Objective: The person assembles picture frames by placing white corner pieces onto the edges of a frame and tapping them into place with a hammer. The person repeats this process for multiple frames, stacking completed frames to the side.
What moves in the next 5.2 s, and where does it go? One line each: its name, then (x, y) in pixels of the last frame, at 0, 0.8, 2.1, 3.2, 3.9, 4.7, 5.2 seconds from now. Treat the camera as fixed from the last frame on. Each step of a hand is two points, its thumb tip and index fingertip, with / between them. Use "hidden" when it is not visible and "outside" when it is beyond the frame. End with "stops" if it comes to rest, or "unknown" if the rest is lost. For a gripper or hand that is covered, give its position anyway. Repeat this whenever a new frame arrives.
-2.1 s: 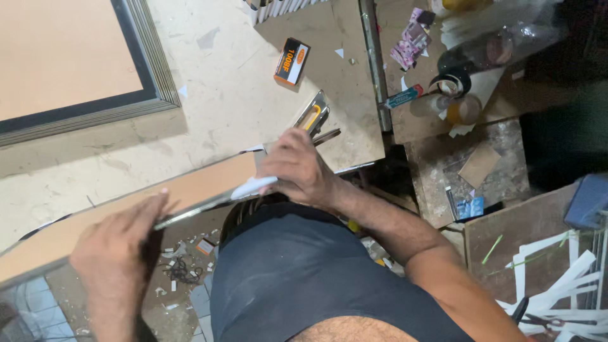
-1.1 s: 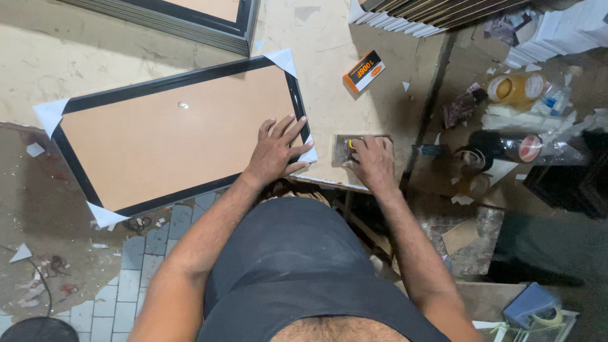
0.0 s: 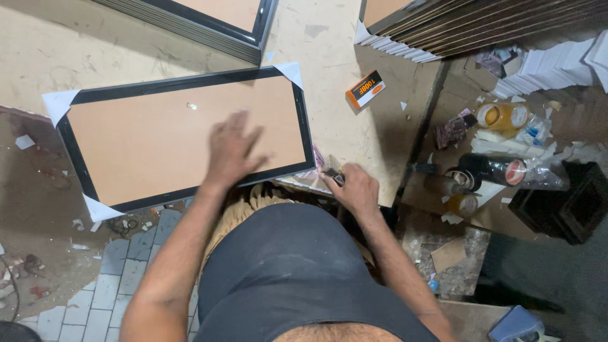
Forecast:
black picture frame with tan backing: (185, 141) (197, 134) stops
metal staple gun with yellow grip: (334, 177) (299, 141) (271, 181) (281, 175) (279, 181) (279, 181) (289, 167)
orange and black staple box: (366, 89) (366, 89) (365, 86) (362, 99) (364, 98) (366, 110) (370, 112)
left hand: (281, 152)/(271, 117) (331, 154)/(328, 146) (282, 184)/(268, 168) (285, 180)/(273, 164) (279, 194)/(266, 176) (279, 196)/(267, 176) (287, 186)/(274, 163)
right hand: (322, 177)/(344, 176) (375, 153)/(391, 131) (389, 93)/(389, 71) (364, 109)/(384, 90) (360, 116)/(372, 105) (369, 113)/(361, 96) (374, 107)/(374, 98)

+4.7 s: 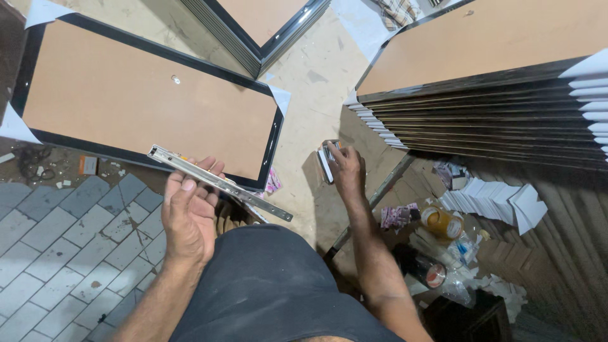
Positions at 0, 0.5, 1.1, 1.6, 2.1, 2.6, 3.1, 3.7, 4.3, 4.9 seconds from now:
metal staple gun with yellow grip: (209, 181) (228, 171) (304, 175) (270, 156) (296, 161) (317, 192) (302, 204) (298, 204) (262, 200) (291, 200)
white paper corner piece: (273, 181) (273, 181) (273, 181) (273, 181) (273, 181) (274, 180) (272, 173) (263, 171) (261, 170) (258, 173)
left hand: (190, 182)/(192, 160) (204, 174)/(207, 150) (288, 202)/(300, 161) (259, 160)/(254, 132) (306, 191)/(305, 152) (273, 194)/(273, 165) (273, 173)/(290, 146) (264, 178)/(274, 164) (259, 177)/(268, 164) (192, 144)/(228, 136)
right hand: (328, 160)/(327, 140) (334, 157)/(336, 148) (297, 158)/(303, 144) (339, 184)/(328, 135) (390, 186)/(328, 131) (317, 183)/(322, 185) (301, 195)/(311, 201) (293, 191)/(303, 203) (257, 192)/(269, 199) (277, 192)/(299, 197)

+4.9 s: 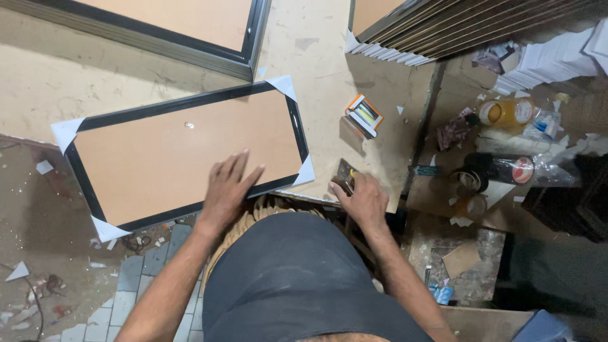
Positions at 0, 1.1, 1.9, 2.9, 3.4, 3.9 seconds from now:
black picture frame with tan backing: (188, 157) outside outside stops
black picture frame with tan backing: (171, 21) (171, 21) (171, 21) (161, 129) (154, 206) (335, 251)
metal staple gun with yellow grip: (346, 178) (358, 175) stops
left hand: (241, 184)/(266, 161) (233, 173)/(211, 132) (231, 85)/(234, 56) unknown
right hand: (333, 185)/(354, 178) outside (378, 62)/(396, 43) (444, 144)/(456, 145) (459, 138)/(460, 140) (470, 146)/(474, 137)

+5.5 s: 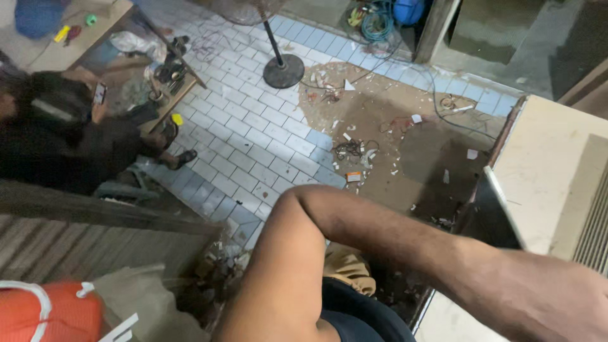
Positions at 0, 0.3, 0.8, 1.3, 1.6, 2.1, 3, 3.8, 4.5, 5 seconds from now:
black picture frame with tan backing: (494, 209) (486, 252) (475, 247) (469, 241) (466, 246) (464, 252) (493, 249) (562, 271) (583, 257) (587, 255)
white paper corner piece: hidden hidden (452, 336) outside outside outside outside outside hidden hidden
left hand: outside (452, 302)/(469, 303) (398, 319)/(446, 330) outside outside outside (527, 249)/(534, 244) outside outside outside
right hand: (503, 303)/(516, 301) (452, 293)/(458, 285) outside/(447, 334) outside outside outside outside outside outside outside

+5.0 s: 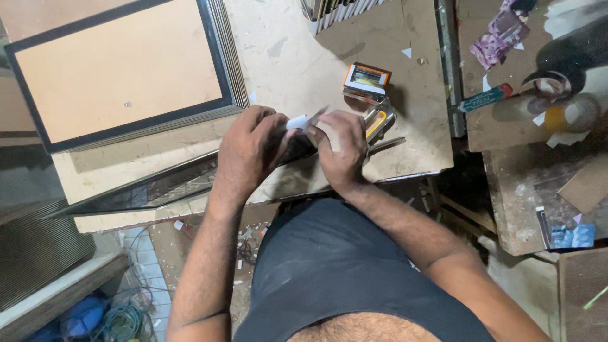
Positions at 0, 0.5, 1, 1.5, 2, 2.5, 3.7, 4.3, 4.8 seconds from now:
black picture frame with tan backing: (181, 181) (165, 202) (226, 202) (225, 195) (220, 196) (216, 204) (190, 313) (220, 182) (183, 193)
metal staple gun with yellow grip: (378, 123) (378, 123) (378, 123) (378, 123) (368, 167) (350, 172) (378, 139) stops
white paper corner piece: (302, 121) (296, 157) (318, 171) (327, 163) (324, 166) (322, 169) (234, 208) hidden hidden
left hand: (292, 133)/(282, 119) (280, 175)/(273, 149) (259, 225)/(264, 194) (332, 182)/(331, 148) (334, 173)/(330, 148) (332, 174)/(329, 149) outside (178, 197)/(202, 204) (178, 159)/(137, 155)
right hand: (312, 130)/(328, 117) (303, 161)/(303, 149) (335, 176)/(319, 168) (341, 168)/(327, 162) (369, 176)/(371, 163) (339, 179)/(357, 172) (296, 153)/(280, 136) (484, 48)/(492, 46) (426, 20)/(427, 6)

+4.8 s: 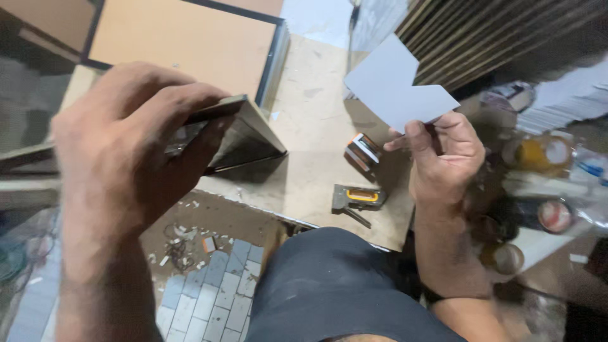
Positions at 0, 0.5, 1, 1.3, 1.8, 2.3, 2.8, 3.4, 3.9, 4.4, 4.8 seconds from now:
black picture frame with tan backing: (219, 133) (174, 147) (185, 169) (140, 234) (195, 223) (218, 198) (223, 209) (231, 214) (225, 208) (202, 194) (241, 181)
metal staple gun with yellow grip: (357, 199) (357, 199) (357, 199) (357, 199) (357, 199) (357, 199) (337, 208) (318, 211) (344, 192) (374, 181) (374, 181)
white paper corner piece: hidden hidden hidden (149, 184) (120, 195) hidden hidden hidden hidden hidden hidden
white paper corner piece: hidden hidden hidden (229, 161) (176, 146) hidden hidden hidden hidden hidden hidden
white paper corner piece: (397, 90) (220, 95) (231, 128) (250, 247) (289, 239) (298, 203) (298, 203) (300, 204) (304, 204) (300, 189) (317, 186)
left hand: (229, 112)/(211, 94) (204, 117)/(141, 62) (217, 148)/(193, 122) (221, 265)/(211, 236) (213, 318)/(220, 273) (290, 235)/(289, 207) (309, 211)/(300, 192) (308, 208)/(301, 192) (214, 226)/(175, 229) (202, 197)/(197, 195) (225, 184)/(221, 178)
right hand: (416, 127)/(420, 120) (270, 118)/(284, 105) (243, 139)/(254, 115) (257, 266)/(260, 227) (300, 234)/(292, 233) (306, 207)/(294, 204) (339, 228)/(341, 199) (312, 215)/(330, 211) (321, 219)/(327, 198) (331, 191)/(333, 169) (454, 185)/(470, 185)

